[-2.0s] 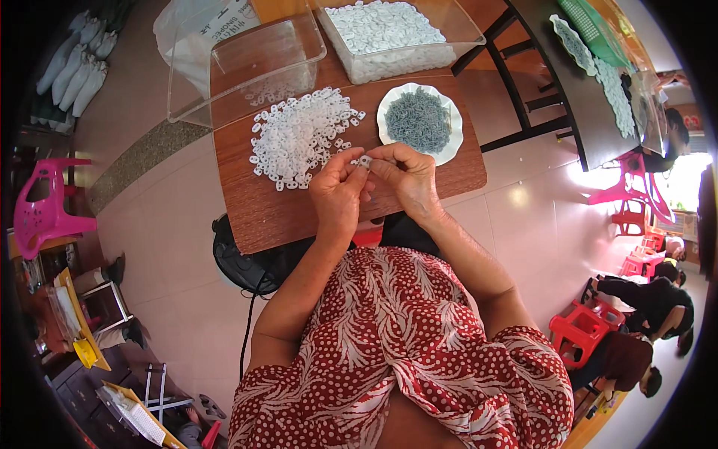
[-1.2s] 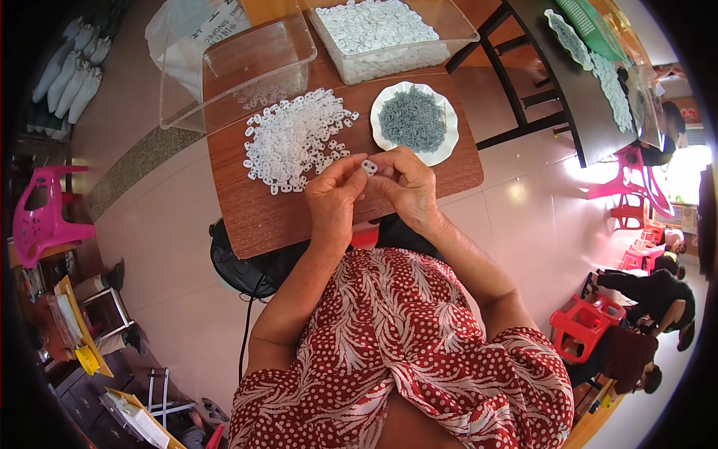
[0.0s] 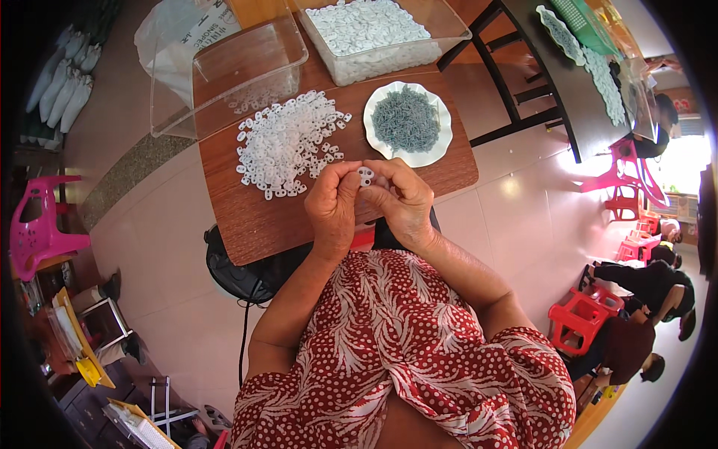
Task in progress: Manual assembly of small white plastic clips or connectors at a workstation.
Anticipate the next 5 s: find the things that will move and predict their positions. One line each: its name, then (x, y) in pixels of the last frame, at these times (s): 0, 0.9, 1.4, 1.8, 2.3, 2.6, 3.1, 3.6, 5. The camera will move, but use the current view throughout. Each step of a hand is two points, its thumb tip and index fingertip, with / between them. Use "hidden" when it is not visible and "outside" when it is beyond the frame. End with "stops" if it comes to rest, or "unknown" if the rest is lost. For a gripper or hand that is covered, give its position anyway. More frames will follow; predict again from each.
white plastic clip: (366, 175) (359, 179) (359, 180) (356, 181) (357, 182) (358, 185) (353, 185) hidden hidden
left hand: (358, 173)/(357, 167) (353, 180)/(352, 172) (354, 184)/(355, 172) (352, 188)/(350, 174) (349, 188)/(350, 176) (351, 188)/(351, 180) (346, 188)/(347, 184) (310, 178)/(307, 170) (343, 192)/(344, 193)
right hand: (364, 190)/(366, 166) (362, 192)/(363, 166) (363, 189)/(364, 168) (362, 190)/(361, 169) (359, 193)/(363, 172) (359, 194)/(363, 175) (356, 192)/(358, 180) (385, 99)/(388, 93) (401, 168)/(400, 156)

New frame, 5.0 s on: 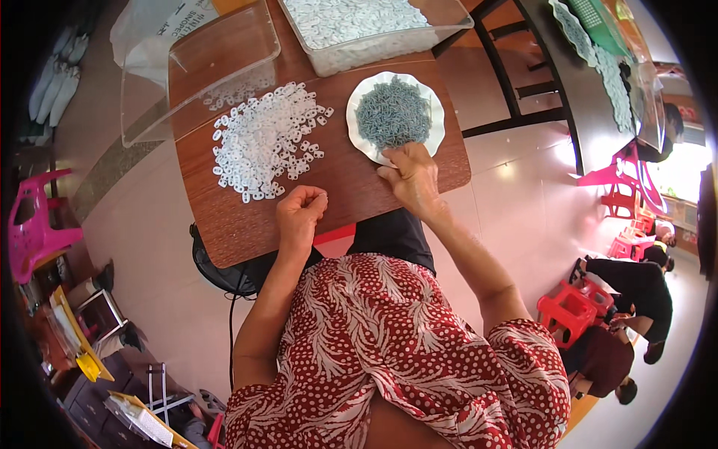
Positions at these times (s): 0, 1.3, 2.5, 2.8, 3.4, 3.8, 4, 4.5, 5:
white plastic clip half: hidden (326, 197) (323, 200) (323, 201) (322, 200) (308, 196) (289, 194) (270, 194) (288, 186)
left hand: (324, 194)/(325, 196) (323, 198)/(325, 197) (321, 201)/(324, 201) (322, 202)/(323, 202) (321, 201)/(322, 202) (306, 197)/(307, 198) (289, 194)/(292, 193) (269, 195)/(272, 194) (285, 185)/(288, 184)
right hand: (387, 169)/(387, 157) (339, 199)/(336, 193) (338, 202)/(334, 197) (334, 201)/(330, 196) (332, 200)/(331, 199) (315, 197)/(316, 194) (307, 173)/(305, 165) (283, 157)/(283, 150) (317, 183)/(311, 170)

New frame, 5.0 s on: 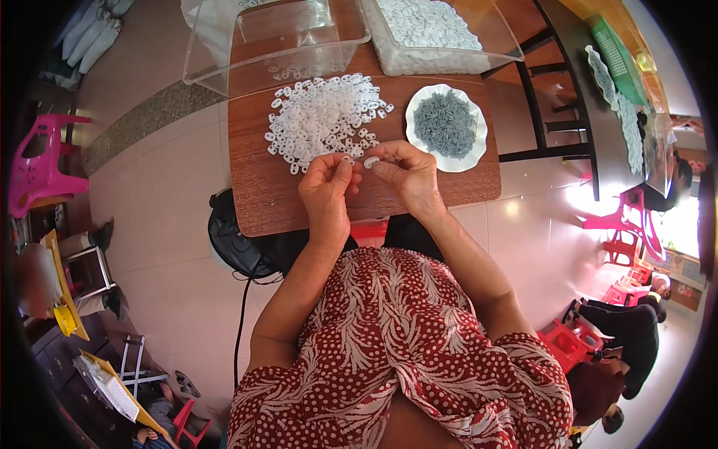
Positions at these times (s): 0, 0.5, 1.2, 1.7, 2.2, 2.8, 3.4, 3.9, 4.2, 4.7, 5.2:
white plastic clip half: (349, 161) (374, 169) (380, 174) (378, 174) (378, 176) (381, 177) (385, 174) (388, 175) stops
white plastic clip half: (371, 162) (388, 167) (396, 167) (392, 170) (389, 172) (385, 174) (386, 174) (389, 178) stops
left hand: (346, 159)/(348, 159) (372, 167)/(373, 167) (382, 174)/(380, 168) (380, 176)/(379, 170) (380, 179)/(379, 172) (383, 179)/(380, 166) (382, 177)/(380, 163) (384, 179)/(383, 165) stops
right hand: (375, 165)/(373, 152) (391, 172)/(390, 156) (401, 171)/(395, 157) (398, 171)/(391, 159) unknown

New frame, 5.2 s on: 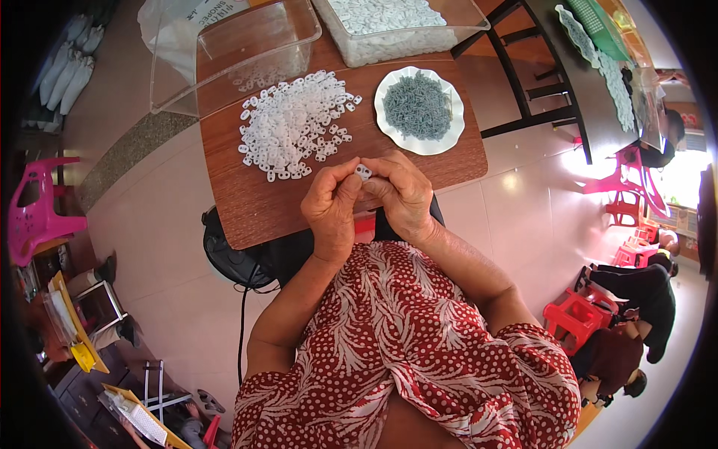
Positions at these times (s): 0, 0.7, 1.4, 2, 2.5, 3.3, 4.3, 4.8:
left hand: (358, 177)/(355, 161) (354, 179)/(352, 163) (353, 180)/(352, 162) (354, 182)/(352, 165) (353, 183)/(350, 168) (347, 176)/(346, 162) (325, 157)/(324, 152) (342, 170)/(335, 172)
right hand: (366, 183)/(367, 161) (367, 182)/(366, 162) (364, 181)/(365, 160) (363, 183)/(365, 160) (362, 183)/(364, 159) (355, 173)/(357, 163) (425, 81)/(425, 71) (401, 154)/(407, 146)

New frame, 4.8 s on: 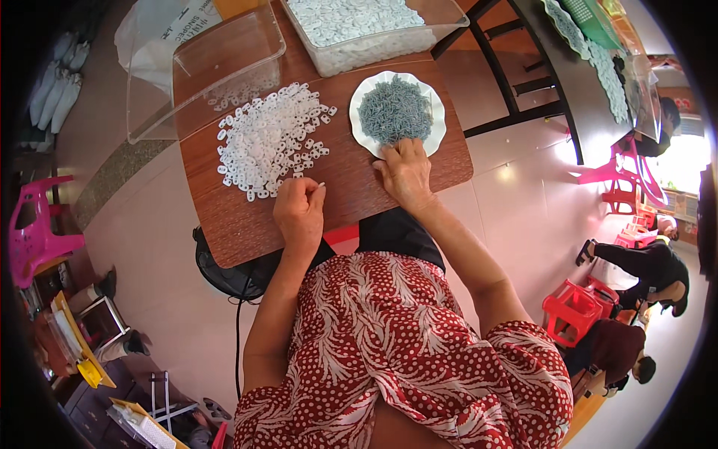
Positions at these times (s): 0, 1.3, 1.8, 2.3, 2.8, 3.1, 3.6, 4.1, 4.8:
left hand: (319, 186)/(312, 188) (322, 188)/(317, 186) (325, 188)/(323, 184) (313, 186)/(312, 184) (309, 188)/(308, 184) (314, 190)/(316, 186) (315, 194)/(319, 186) (323, 197)/(327, 194) (324, 196)/(327, 195)
right hand: (380, 164)/(385, 155) (385, 145)/(386, 144) (386, 142)/(382, 138) (335, 155)/(336, 145) (332, 170)/(329, 164) (332, 188)/(327, 180) (337, 194)/(332, 185) stops

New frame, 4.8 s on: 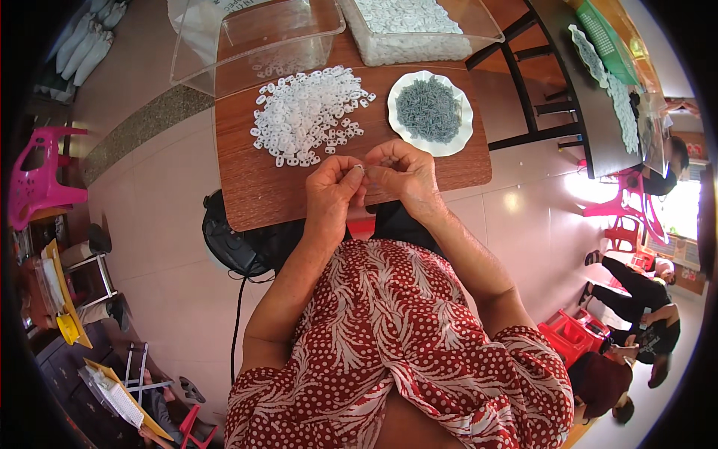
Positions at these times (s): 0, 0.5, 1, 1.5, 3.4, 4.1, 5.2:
left hand: (359, 167)/(362, 167) (360, 169)/(361, 170) (353, 168)/(357, 166) (351, 172)/(354, 171) (351, 156)/(353, 147) (360, 158)/(360, 154) (366, 158)/(364, 148)
right hand: (372, 170)/(371, 160) (368, 173)/(367, 164) (364, 170)/(363, 160) (362, 171)/(362, 167) (373, 141)/(365, 136) (373, 146)/(366, 140) (375, 151)/(370, 147)

